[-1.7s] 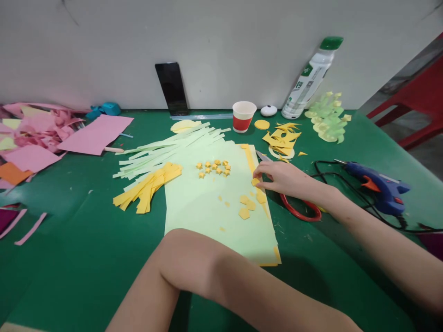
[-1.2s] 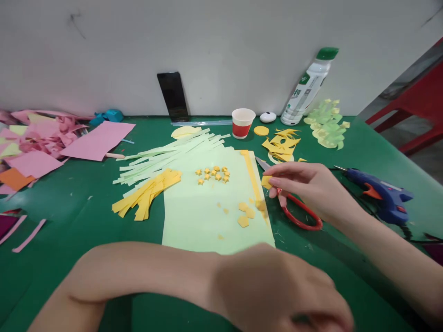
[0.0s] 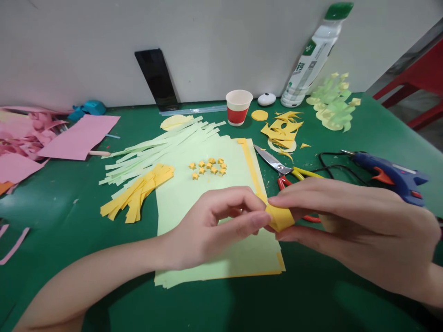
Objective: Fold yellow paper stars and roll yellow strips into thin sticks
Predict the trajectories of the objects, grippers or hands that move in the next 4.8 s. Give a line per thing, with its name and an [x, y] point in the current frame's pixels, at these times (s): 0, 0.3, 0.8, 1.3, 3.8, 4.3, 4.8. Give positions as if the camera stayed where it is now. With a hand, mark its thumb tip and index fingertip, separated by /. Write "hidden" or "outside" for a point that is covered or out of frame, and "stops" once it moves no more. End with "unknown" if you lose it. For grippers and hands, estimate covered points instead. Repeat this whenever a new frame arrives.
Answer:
yellow folded paper star: [279, 217] [282, 216] [279, 223] [273, 223] [273, 224] [272, 226] [267, 234]
left hand: [270, 217]/[264, 238] [275, 224]/[267, 234] [281, 236]/[255, 231] [265, 218]/[259, 242] [260, 227]/[244, 233] [252, 218]/[239, 240] [247, 226]/[241, 246]
right hand: [271, 230]/[262, 218] [273, 226]/[264, 214] [274, 239]/[269, 225] [283, 231]/[268, 218] unknown

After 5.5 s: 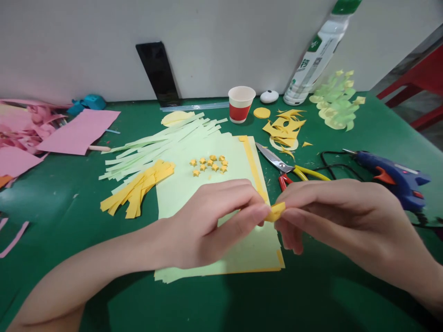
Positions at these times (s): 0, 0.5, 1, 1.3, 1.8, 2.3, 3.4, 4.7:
yellow folded paper star: [276, 212] [275, 215] [278, 228] [281, 223] [270, 208] [279, 234] [278, 213] [283, 219]
left hand: [270, 209]/[259, 236] [275, 219]/[271, 233] [278, 226]/[270, 254] [275, 230]/[271, 257] [268, 217]/[246, 251] [268, 215]/[261, 247] [267, 212]/[263, 231] [270, 219]/[260, 215]
right hand: [278, 216]/[278, 234] [276, 221]/[280, 229] [281, 230]/[287, 250] [281, 214]/[290, 232] [279, 227]/[283, 237] [282, 228]/[297, 258] [279, 207]/[290, 235] unknown

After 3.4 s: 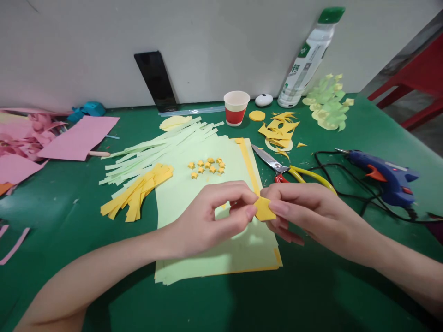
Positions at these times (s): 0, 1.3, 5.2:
left hand: [255, 209]/[252, 227] [257, 214]/[249, 212] [248, 210]/[244, 211]

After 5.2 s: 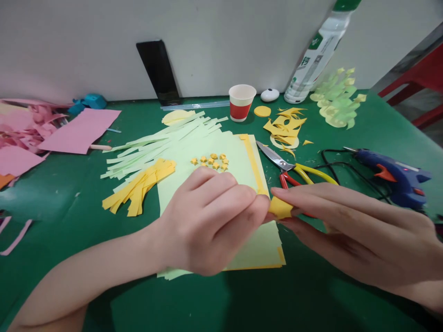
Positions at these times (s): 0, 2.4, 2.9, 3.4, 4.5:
yellow folded paper star: [280, 208] [274, 218] [271, 205] [279, 219] [276, 212]
left hand: [261, 208]/[256, 209] [257, 219]/[255, 237] [255, 212]/[248, 226] [262, 212]/[252, 228] [272, 212]/[259, 226]

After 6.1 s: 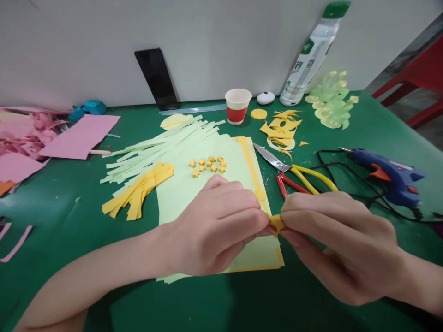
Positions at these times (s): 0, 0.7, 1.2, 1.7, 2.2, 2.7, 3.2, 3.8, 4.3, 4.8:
yellow folded paper star: [276, 223] [273, 215] [269, 207] [266, 220] [256, 190] [231, 161] stops
yellow folded paper pentagon: [260, 196] [260, 196] [260, 196] [260, 196] [260, 196] [260, 196] [258, 195] [260, 192] [264, 206] [267, 209]
left hand: [269, 227]/[255, 238] [275, 212]/[264, 225] [267, 206]/[260, 215] [263, 215]/[250, 220] [279, 252]/[252, 246] [267, 282]/[244, 281] [270, 288]/[247, 280] [273, 251]/[251, 256] [255, 201]/[252, 229] [257, 204]/[256, 237]
right hand: [293, 229]/[301, 255] [277, 206]/[296, 233] [277, 201]/[310, 229] [266, 223]/[301, 226] [247, 185]/[277, 193] [228, 162]/[230, 160] [257, 198]/[256, 194] [259, 194]/[259, 193] [265, 208]/[263, 205] [268, 217]/[258, 208]

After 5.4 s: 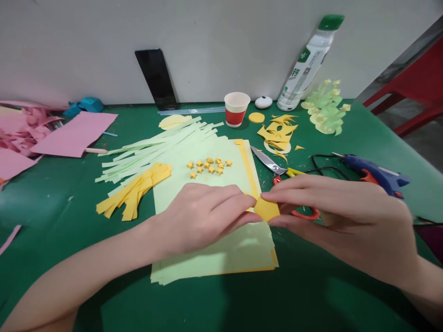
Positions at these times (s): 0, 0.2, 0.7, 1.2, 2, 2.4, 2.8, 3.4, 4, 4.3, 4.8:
yellow folded paper pentagon: [267, 209] [266, 212] [269, 216] [268, 218] [263, 223] [269, 213] [269, 215] [269, 216] [274, 224] [276, 235] [275, 235]
left hand: [258, 218]/[245, 212] [262, 220]/[241, 215] [260, 221]/[242, 220] [247, 216]/[237, 229] [249, 218]/[235, 240] [259, 211]/[251, 238] [261, 210]/[253, 239] [249, 207]/[250, 221] [266, 226]/[270, 213] [263, 222]/[274, 219] [260, 224]/[269, 231]
right hand: [271, 215]/[268, 207] [274, 216]/[265, 209] [269, 222]/[262, 212] [273, 219]/[256, 220] [261, 226]/[250, 225] [272, 212]/[267, 222] [270, 219]/[263, 233] [270, 213]/[272, 235] [267, 224]/[275, 238] [266, 230]/[275, 242] [269, 229]/[280, 245]

